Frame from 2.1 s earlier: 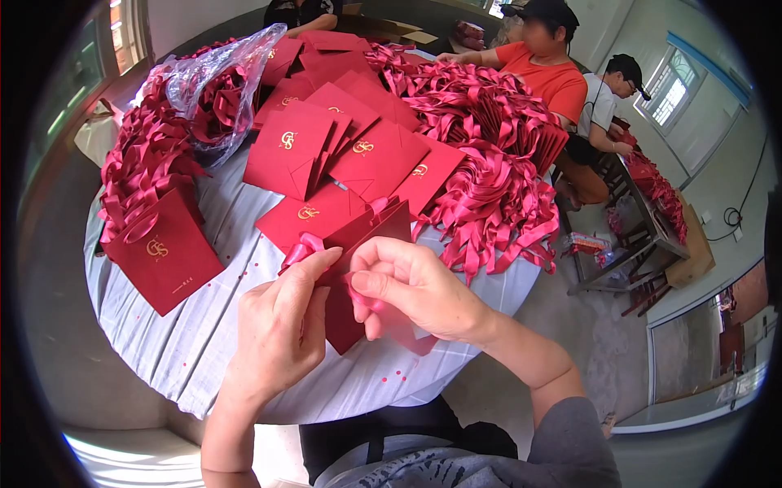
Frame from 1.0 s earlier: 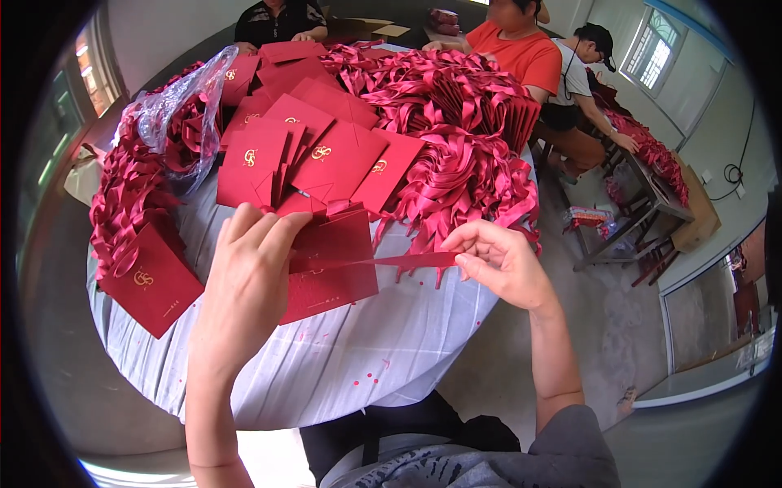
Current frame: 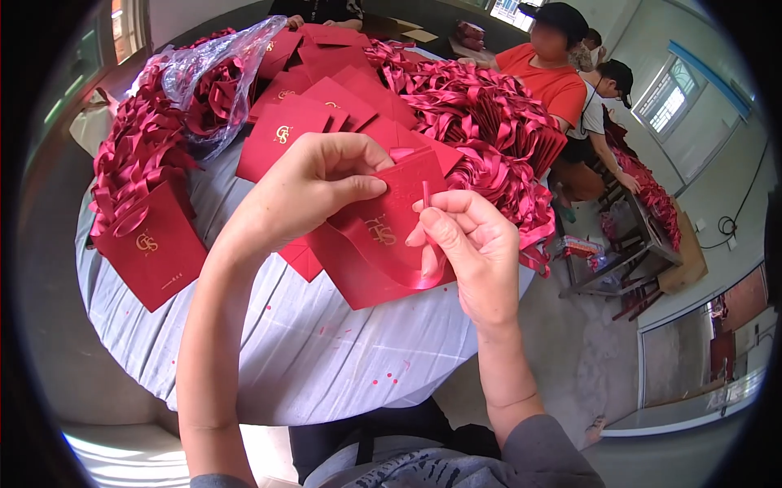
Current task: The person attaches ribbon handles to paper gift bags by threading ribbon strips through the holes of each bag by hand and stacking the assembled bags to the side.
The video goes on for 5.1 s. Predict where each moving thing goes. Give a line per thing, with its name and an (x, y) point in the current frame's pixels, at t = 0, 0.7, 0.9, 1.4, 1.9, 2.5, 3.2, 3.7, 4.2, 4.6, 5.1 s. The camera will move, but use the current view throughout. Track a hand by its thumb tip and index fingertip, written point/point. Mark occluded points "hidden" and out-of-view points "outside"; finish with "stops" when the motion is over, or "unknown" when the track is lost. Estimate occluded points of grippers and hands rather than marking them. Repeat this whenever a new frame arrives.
red paper gift bag: (376, 234) (381, 237) (395, 236) (399, 253) (395, 251) (404, 248) (412, 238) (418, 239) (410, 243) (408, 249) (412, 252)
pink satin ribbon strip: (403, 271) (413, 280) (408, 280) (412, 273) (413, 274) (420, 246) (411, 175) (410, 160) (414, 192) (414, 171) (421, 173)
left hand: (385, 190)/(391, 176) (390, 204)/(400, 186) (394, 215)/(412, 196) (395, 219)/(409, 212) (402, 229)/(410, 197) (401, 234)/(406, 207) (396, 234)/(404, 216) (406, 246)/(403, 229) (403, 245)/(396, 235) (406, 242)/(399, 230) (411, 247)/(406, 237)
right hand: (430, 209)/(420, 207) (419, 217)/(420, 228) (417, 226)/(415, 230) (412, 215)/(418, 210) (420, 224)/(421, 208) (405, 216)/(409, 215) (413, 120)/(408, 128) (433, 81)/(419, 94) (425, 164)/(433, 215) (405, 190)/(444, 193) (409, 198)/(430, 195)

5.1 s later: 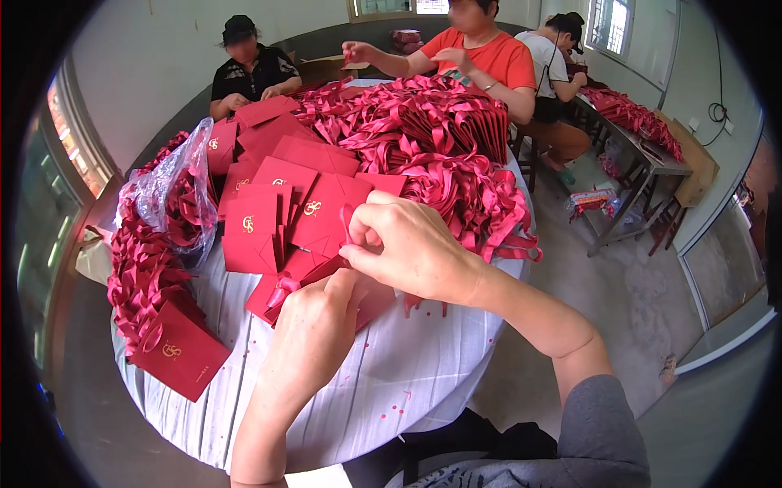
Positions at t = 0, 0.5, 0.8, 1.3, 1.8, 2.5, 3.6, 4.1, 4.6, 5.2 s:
red paper gift bag: (364, 300) (367, 288) (366, 290) (365, 294) (363, 292) (364, 290) (356, 295) (334, 331) (339, 353) (349, 359)
pink satin ribbon strip: (348, 226) (341, 239) (346, 237) (353, 260) (350, 249) (358, 225) (341, 225) (304, 235) (313, 271) (325, 281)
left hand: (361, 296)/(354, 289) (361, 297)/(348, 298) (361, 298)/(349, 296) (360, 296)/(345, 300) (361, 295)/(346, 302) (362, 297)/(344, 302) (330, 300)/(339, 281) (283, 297)/(286, 279) (316, 317)/(303, 318) (315, 334)/(312, 330)
right hand: (345, 254)/(365, 242) (338, 216)/(328, 215) (338, 205)/(335, 210) (333, 245)/(366, 266) (336, 236)/(383, 249) (347, 209)/(337, 180) (337, 223)/(317, 208) (300, 226)/(289, 243) (311, 277)/(316, 282) (325, 282)/(337, 284)

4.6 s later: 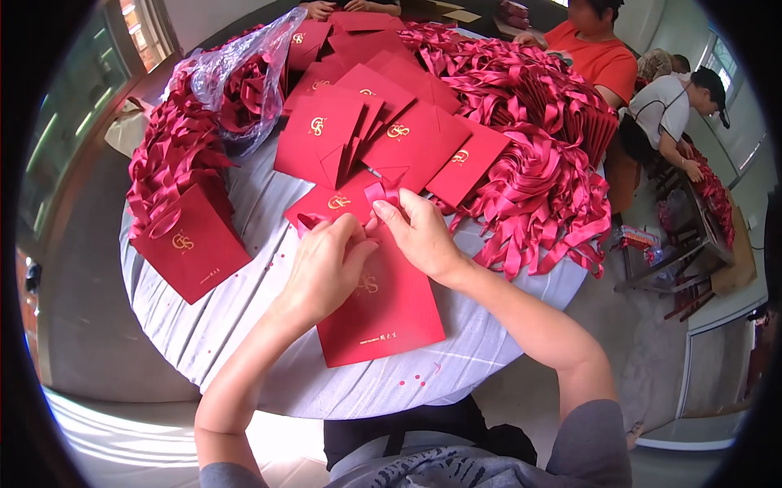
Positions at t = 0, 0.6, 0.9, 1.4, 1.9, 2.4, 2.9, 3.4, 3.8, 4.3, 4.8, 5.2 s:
red paper gift bag: (379, 296) (386, 305) (387, 307) (388, 310) (390, 311) (388, 312) (384, 309) (377, 303) (393, 307) (410, 334) (416, 336) (420, 341)
pink satin ribbon strip: (381, 198) (388, 212) (388, 212) (387, 220) (395, 220) (394, 233) (406, 219) (367, 266) (384, 270) (395, 281) (417, 292) (414, 296)
left hand: (370, 249)/(354, 246) (359, 266)/(358, 262) (361, 284)/(359, 276) (364, 293)/(364, 284) (379, 287)/(365, 270) (383, 288)/(381, 244) (371, 272)/(355, 205) (335, 250)/(308, 230) (357, 263)/(349, 238) (381, 295)/(386, 276) (392, 297)/(396, 269) (396, 304)/(404, 287)
right hand: (377, 203)/(379, 210) (388, 213)/(399, 220) (388, 214)/(377, 203) (392, 191)/(372, 188) (383, 196)/(371, 195) (405, 164)/(405, 180) (403, 166)/(400, 160) (362, 223)/(382, 222) (361, 231)/(375, 227) (354, 232)/(356, 224) (366, 223)/(384, 240) (372, 238)/(379, 235)

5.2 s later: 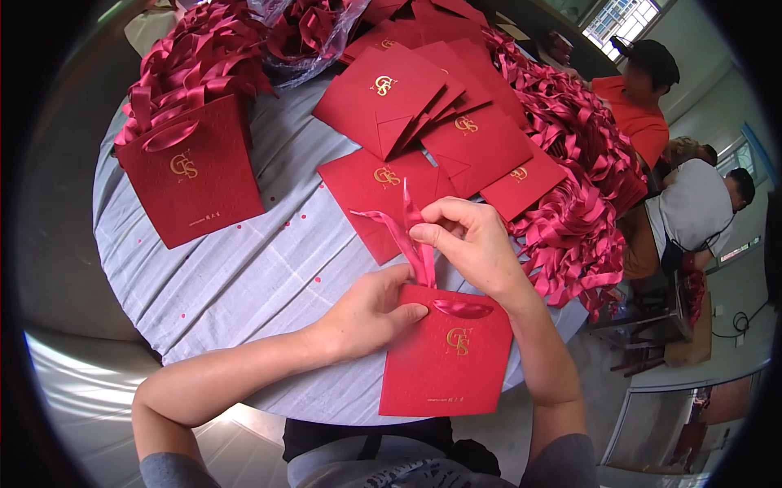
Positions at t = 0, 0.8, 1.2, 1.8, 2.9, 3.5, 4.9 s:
red paper gift bag: (446, 351) (450, 344) (428, 233) (421, 233) (445, 355) (442, 362) (398, 328)
pink satin ribbon strip: (446, 303) (455, 297) (410, 183) (367, 204) (412, 255) (414, 258) (375, 224)
left hand: (431, 308)/(439, 291) (426, 306)/(438, 278) (356, 196)/(358, 163) (379, 226)/(390, 212) (419, 321)/(429, 267) (413, 331)/(433, 279) (370, 276)/(382, 246)
right hand: (417, 229)/(422, 228) (431, 194)/(434, 179) (462, 197)/(444, 194) (389, 281)/(398, 207) (407, 217)/(408, 210) (413, 217)/(409, 220) (406, 268)/(411, 245)

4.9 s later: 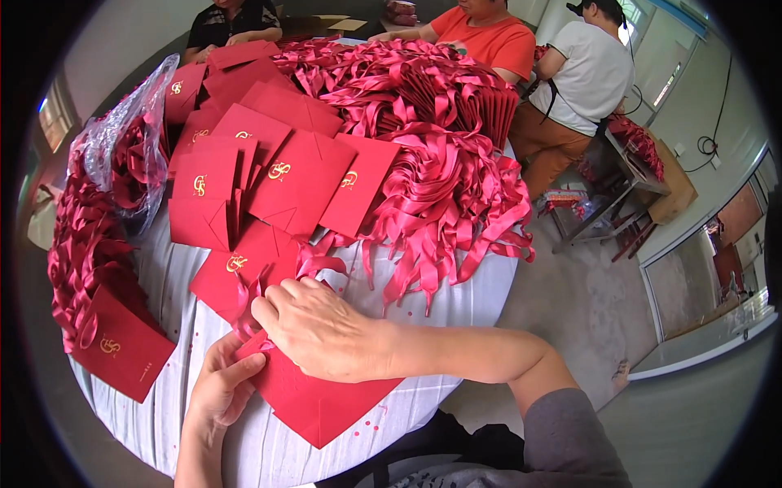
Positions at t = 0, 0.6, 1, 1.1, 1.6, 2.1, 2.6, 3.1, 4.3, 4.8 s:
red paper gift bag: (318, 384) (304, 367) (306, 370) (299, 358) (326, 377) (327, 379) (313, 368) (314, 372) (335, 377) (305, 343)
pink satin ribbon strip: (248, 311) (235, 304) (235, 308) (230, 302) (259, 314) (255, 324) (251, 306) (250, 308) (253, 293) (235, 295)
left hand: (264, 356)/(269, 323) (242, 351)/(246, 315) (244, 355)/(247, 319) (238, 346)/(242, 311) (269, 367)/(276, 331) (274, 373)/(279, 335) (266, 345)/(272, 318) (272, 344)/(277, 318) (291, 355)/(293, 325) (255, 324)/(256, 292)
right hand: (290, 334)/(277, 315) (304, 242)/(306, 236) (327, 175)/(344, 181) (316, 192)/(338, 243) (296, 222)/(279, 240) (305, 207)/(299, 214) (309, 215)/(315, 162) (289, 323)/(287, 314) (267, 312)/(271, 310) (297, 215)/(317, 221)

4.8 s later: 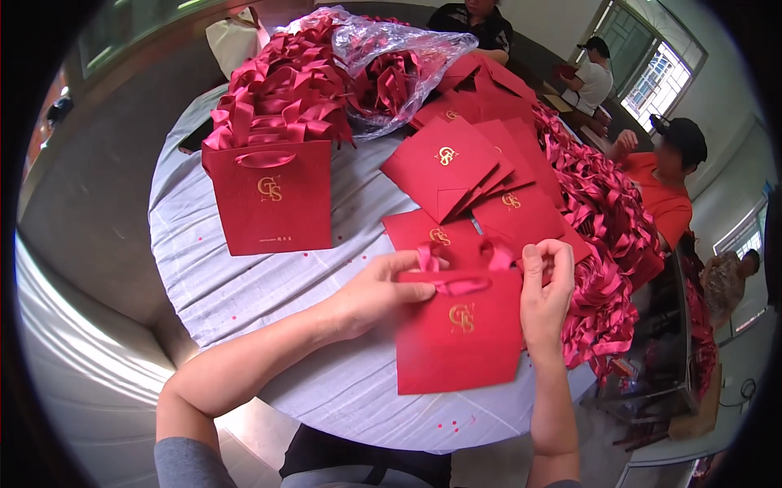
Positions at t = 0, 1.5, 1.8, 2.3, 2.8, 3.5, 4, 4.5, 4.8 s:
red paper gift bag: (458, 332) (496, 370) (442, 296) (477, 327) (469, 346) (282, 220) (335, 213) stops
pink satin ribbon strip: (430, 256) (512, 312) (449, 235) (474, 276) (465, 300) (267, 169) (283, 149) stops
left hand: (435, 290)/(445, 267) (482, 343)/(483, 311) (424, 256)/(428, 255) (432, 278)/(433, 261) (439, 279)/(440, 279) (237, 169)/(194, 137) (278, 256)/(296, 202) (284, 224)/(296, 154) (283, 230)/(299, 190)
right hand: (530, 246)/(533, 258) (489, 270)/(454, 256) (500, 248)/(462, 247) (494, 254)/(467, 247) (498, 252)/(467, 265) (493, 266)/(475, 248) (487, 267)/(470, 255) unknown

